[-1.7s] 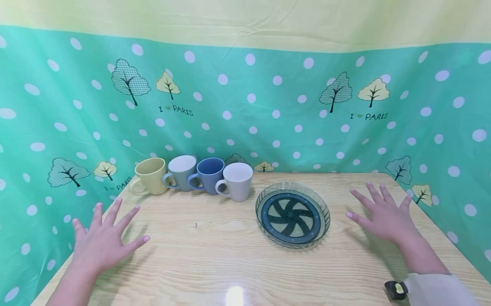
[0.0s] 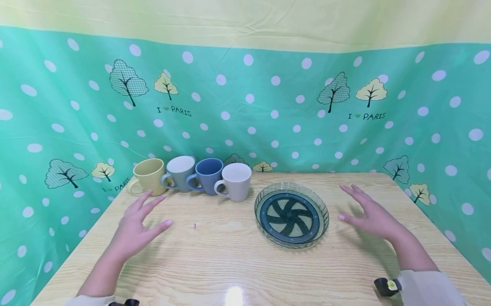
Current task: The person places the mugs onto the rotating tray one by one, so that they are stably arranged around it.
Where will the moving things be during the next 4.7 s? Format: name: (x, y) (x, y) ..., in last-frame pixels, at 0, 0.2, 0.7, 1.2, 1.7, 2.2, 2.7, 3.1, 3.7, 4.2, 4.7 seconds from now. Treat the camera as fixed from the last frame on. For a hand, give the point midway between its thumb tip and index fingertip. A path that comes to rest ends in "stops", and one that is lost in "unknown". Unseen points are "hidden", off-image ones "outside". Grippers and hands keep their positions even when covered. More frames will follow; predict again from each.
left hand: (162, 210) (168, 208) (175, 203) (185, 198) (195, 195) (199, 192) (203, 191) (207, 190) (212, 189) stops
right hand: (340, 201) (338, 203) (337, 203) (335, 204) (331, 205) (325, 207) stops

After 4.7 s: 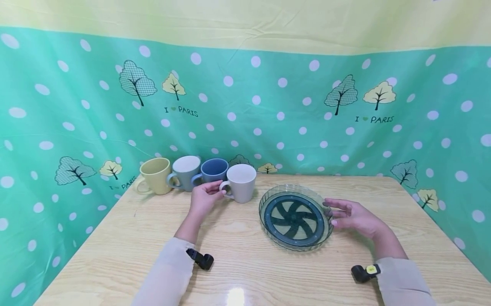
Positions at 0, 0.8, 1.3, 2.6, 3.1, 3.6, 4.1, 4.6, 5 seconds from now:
white mug: (242, 183) (241, 183) (241, 183) (242, 182) (243, 179) (247, 177) (251, 177) (257, 178) (263, 181)
left hand: (221, 188) (222, 189) (222, 192) (221, 187) (221, 184) (223, 183) (226, 183) (231, 184) (237, 186)

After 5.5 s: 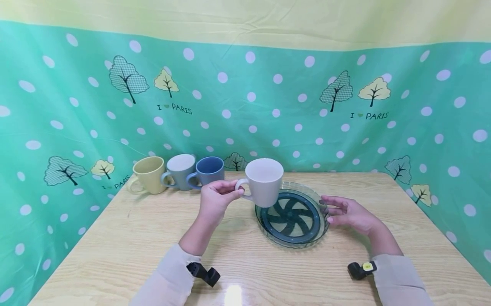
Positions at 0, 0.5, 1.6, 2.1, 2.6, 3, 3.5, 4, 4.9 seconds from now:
white mug: (264, 182) (270, 185) (291, 187) (298, 185) (303, 184) (305, 183) (304, 181) (300, 185) (295, 184)
left hand: (238, 187) (244, 190) (265, 188) (272, 185) (279, 181) (281, 178) (281, 176) (277, 180) (273, 177)

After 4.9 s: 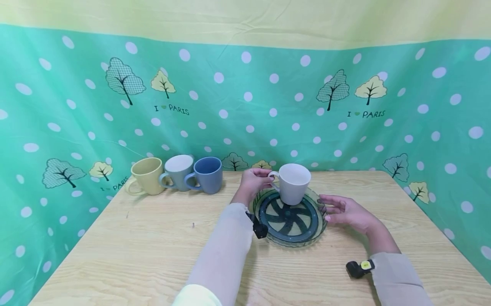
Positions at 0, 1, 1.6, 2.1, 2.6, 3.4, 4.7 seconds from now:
left hand: (271, 176) (264, 180) (259, 182) (256, 183) (250, 185) (226, 187) (189, 189)

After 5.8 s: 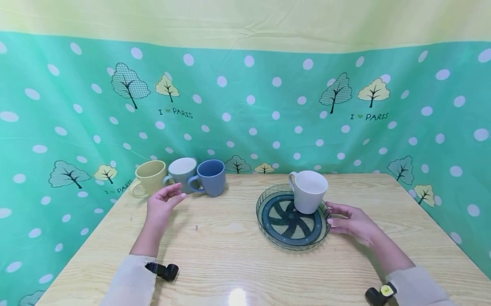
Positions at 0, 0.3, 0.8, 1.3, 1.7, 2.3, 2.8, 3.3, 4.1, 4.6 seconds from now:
left hand: (178, 190) (176, 189) (178, 190) (182, 190) (186, 188) (188, 188) (190, 189) (192, 191) (194, 190) (194, 187)

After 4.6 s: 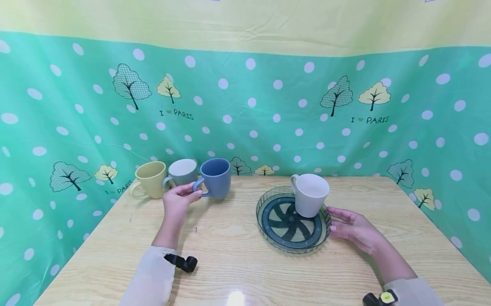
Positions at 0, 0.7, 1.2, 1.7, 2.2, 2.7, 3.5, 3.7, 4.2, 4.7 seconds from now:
dark blue mug: (216, 178) (223, 176) (230, 177) (236, 179) (242, 180) (252, 184) (264, 185) (267, 186) (275, 188) (278, 189)
left hand: (195, 188) (200, 186) (205, 187) (210, 188) (215, 188) (224, 191) (238, 194) (242, 195) (251, 196) (255, 197)

